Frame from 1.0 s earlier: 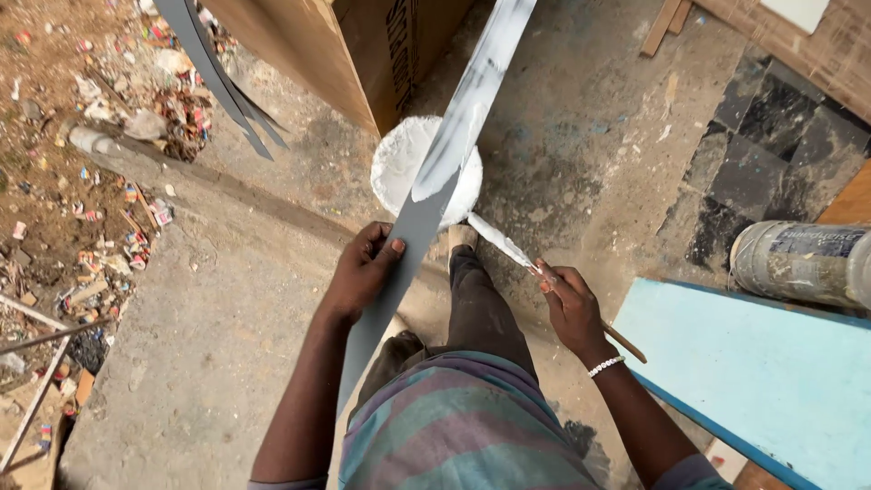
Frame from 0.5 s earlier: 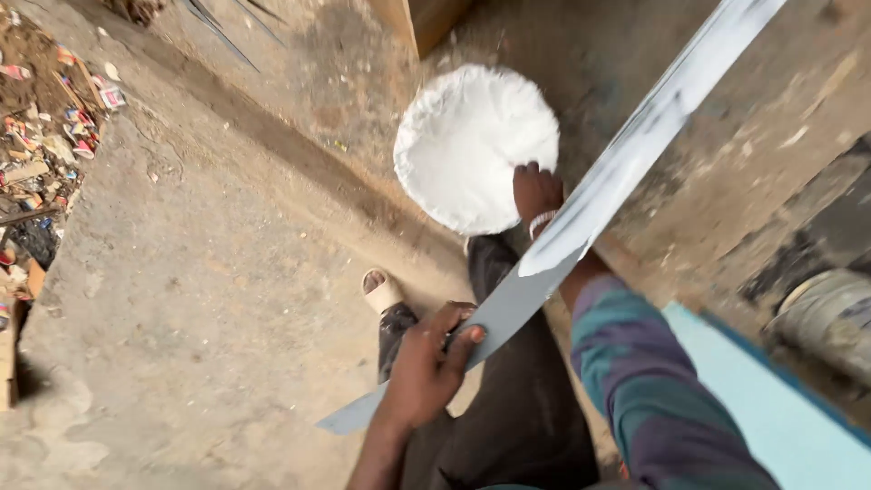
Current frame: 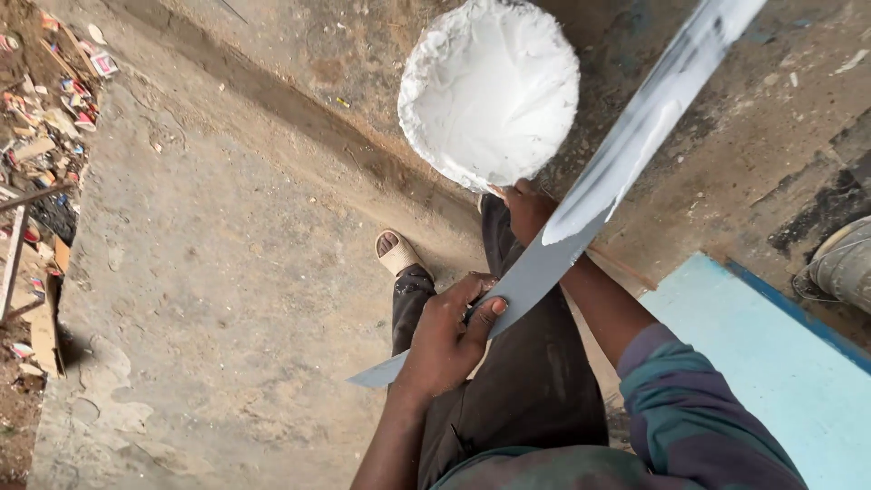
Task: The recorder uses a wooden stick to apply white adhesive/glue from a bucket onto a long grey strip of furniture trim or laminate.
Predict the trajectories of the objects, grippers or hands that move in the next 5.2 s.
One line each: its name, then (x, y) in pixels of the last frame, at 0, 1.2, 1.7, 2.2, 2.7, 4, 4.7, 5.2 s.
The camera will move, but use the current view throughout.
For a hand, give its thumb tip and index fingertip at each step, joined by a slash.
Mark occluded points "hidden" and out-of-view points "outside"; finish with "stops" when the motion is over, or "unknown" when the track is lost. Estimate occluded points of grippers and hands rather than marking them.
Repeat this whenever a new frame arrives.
long grey laminate strip: (585, 211) (597, 217) (674, 235) (669, 237) (682, 235) (587, 231) (553, 247) (553, 266)
wooden glue stick: (501, 192) (705, 291) (729, 350) (713, 338) (862, 242) (685, 388) (620, 299) (626, 295)
left hand: (501, 302)/(498, 294) (482, 328)/(475, 321) (557, 334)/(556, 314) (560, 339)/(567, 303) (551, 353)/(558, 318) (495, 356)/(495, 312) (492, 353)/(486, 306) (482, 376)/(485, 334)
right hand: (515, 214)/(515, 207) (701, 317)/(695, 268) (711, 355)/(736, 316) (732, 356)/(691, 329) (861, 273)/(863, 226) (675, 388)/(681, 358) (619, 308)/(617, 279) (625, 310)/(627, 273)

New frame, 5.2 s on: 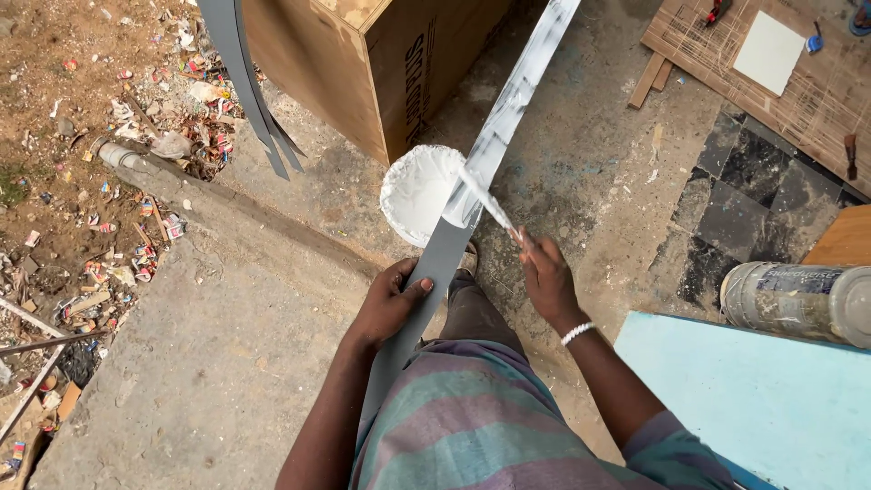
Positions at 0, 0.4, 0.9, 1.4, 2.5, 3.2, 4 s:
long grey laminate strip: (464, 204) (471, 197) (461, 213) (466, 223) (429, 235) (459, 215) (500, 207)
wooden glue stick: (524, 245) (567, 234) (526, 257) (509, 246) (491, 306) (519, 367) (513, 310)
left hand: (430, 280)/(432, 264) (433, 281)/(432, 262) (436, 279)/(437, 256) (420, 309)/(425, 281) (392, 325)/(403, 303) (407, 323)/(418, 302) (443, 315)/(455, 292)
right hand: (526, 257)/(520, 229) (563, 241)/(557, 219) (522, 255)/(517, 243) (507, 256)/(507, 236) (484, 307)/(481, 285) (511, 366)/(510, 337) (511, 327)/(511, 298)

